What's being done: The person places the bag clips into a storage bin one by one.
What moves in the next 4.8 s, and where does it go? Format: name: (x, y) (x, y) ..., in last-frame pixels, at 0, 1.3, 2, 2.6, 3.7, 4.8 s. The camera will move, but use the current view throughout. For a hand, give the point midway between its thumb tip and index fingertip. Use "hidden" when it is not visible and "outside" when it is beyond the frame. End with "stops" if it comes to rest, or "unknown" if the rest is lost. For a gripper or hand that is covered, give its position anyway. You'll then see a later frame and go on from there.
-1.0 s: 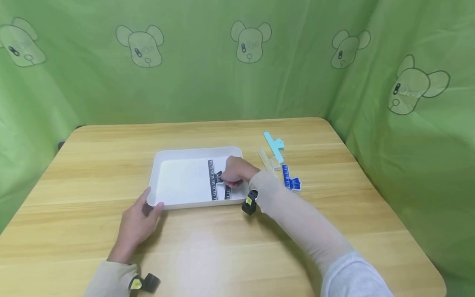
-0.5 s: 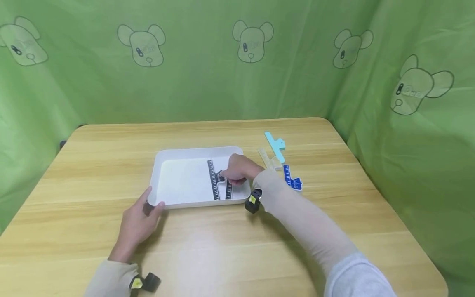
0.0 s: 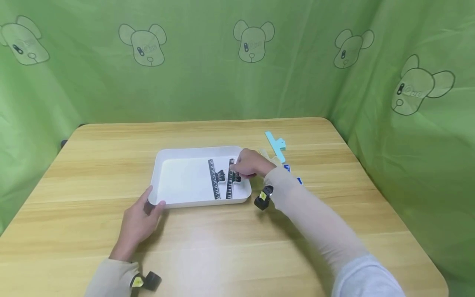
right hand: (247, 170) (276, 165) (286, 163) stops

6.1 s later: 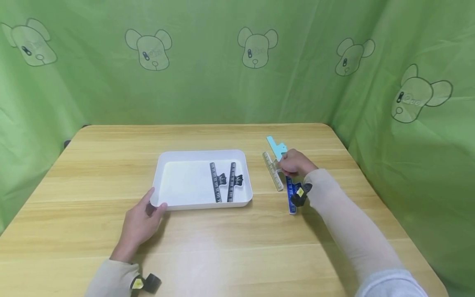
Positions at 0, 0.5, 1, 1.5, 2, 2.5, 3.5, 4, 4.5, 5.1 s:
translucent pale yellow bag clip: (274, 171) (273, 170) (272, 170) (272, 169) (270, 169) (269, 169) (266, 167) (264, 166) stops
right hand: (290, 167) (289, 166) (288, 166) (288, 166) (288, 166) (287, 165) (282, 164) (280, 163) stops

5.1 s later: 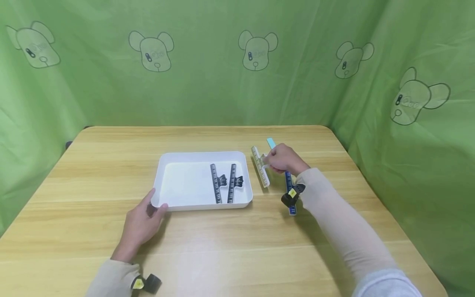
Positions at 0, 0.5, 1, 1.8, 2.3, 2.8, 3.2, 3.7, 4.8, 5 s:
translucent pale yellow bag clip: (261, 166) (260, 165) (259, 164) (256, 163) (252, 162) (249, 163) (246, 164) (243, 164) (237, 166) (237, 164)
right hand: (277, 163) (276, 162) (275, 161) (271, 160) (267, 160) (263, 160) (260, 161) (258, 161) (252, 162) (252, 161)

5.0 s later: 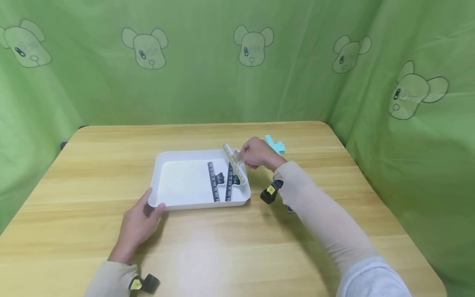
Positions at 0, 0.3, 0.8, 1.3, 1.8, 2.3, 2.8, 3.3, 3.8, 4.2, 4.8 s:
translucent pale yellow bag clip: (235, 163) (235, 163) (233, 163) (230, 165) (227, 166) (225, 167) (222, 168) (219, 168) (217, 169) stops
right hand: (250, 159) (249, 158) (247, 159) (244, 161) (242, 162) (240, 163) (238, 163) (235, 162) (233, 164) (231, 165) (230, 166)

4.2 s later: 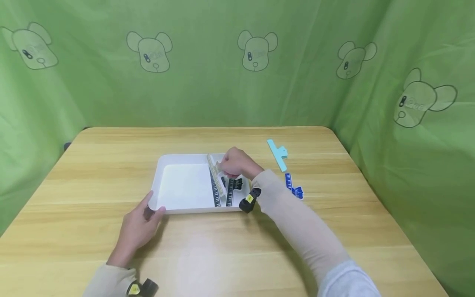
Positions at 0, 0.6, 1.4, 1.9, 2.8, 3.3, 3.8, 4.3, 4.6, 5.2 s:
translucent pale yellow bag clip: (217, 174) (216, 175) (213, 177) (211, 179) (206, 183) (205, 183) (203, 183) stops
right hand: (233, 169) (232, 170) (230, 173) (227, 175) (224, 177) (223, 179) (221, 180) (221, 181) (222, 182) (224, 184)

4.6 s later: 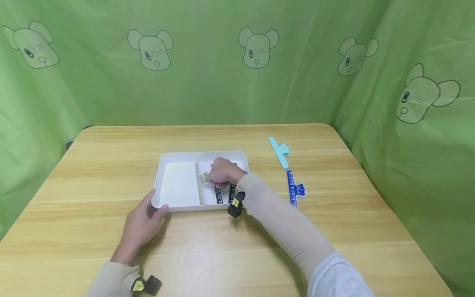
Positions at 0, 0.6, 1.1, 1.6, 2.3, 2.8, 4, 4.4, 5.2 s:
right hand: (224, 180) (225, 182) (228, 182) (228, 178) (238, 172) (244, 169) (273, 165) (285, 168) (313, 179)

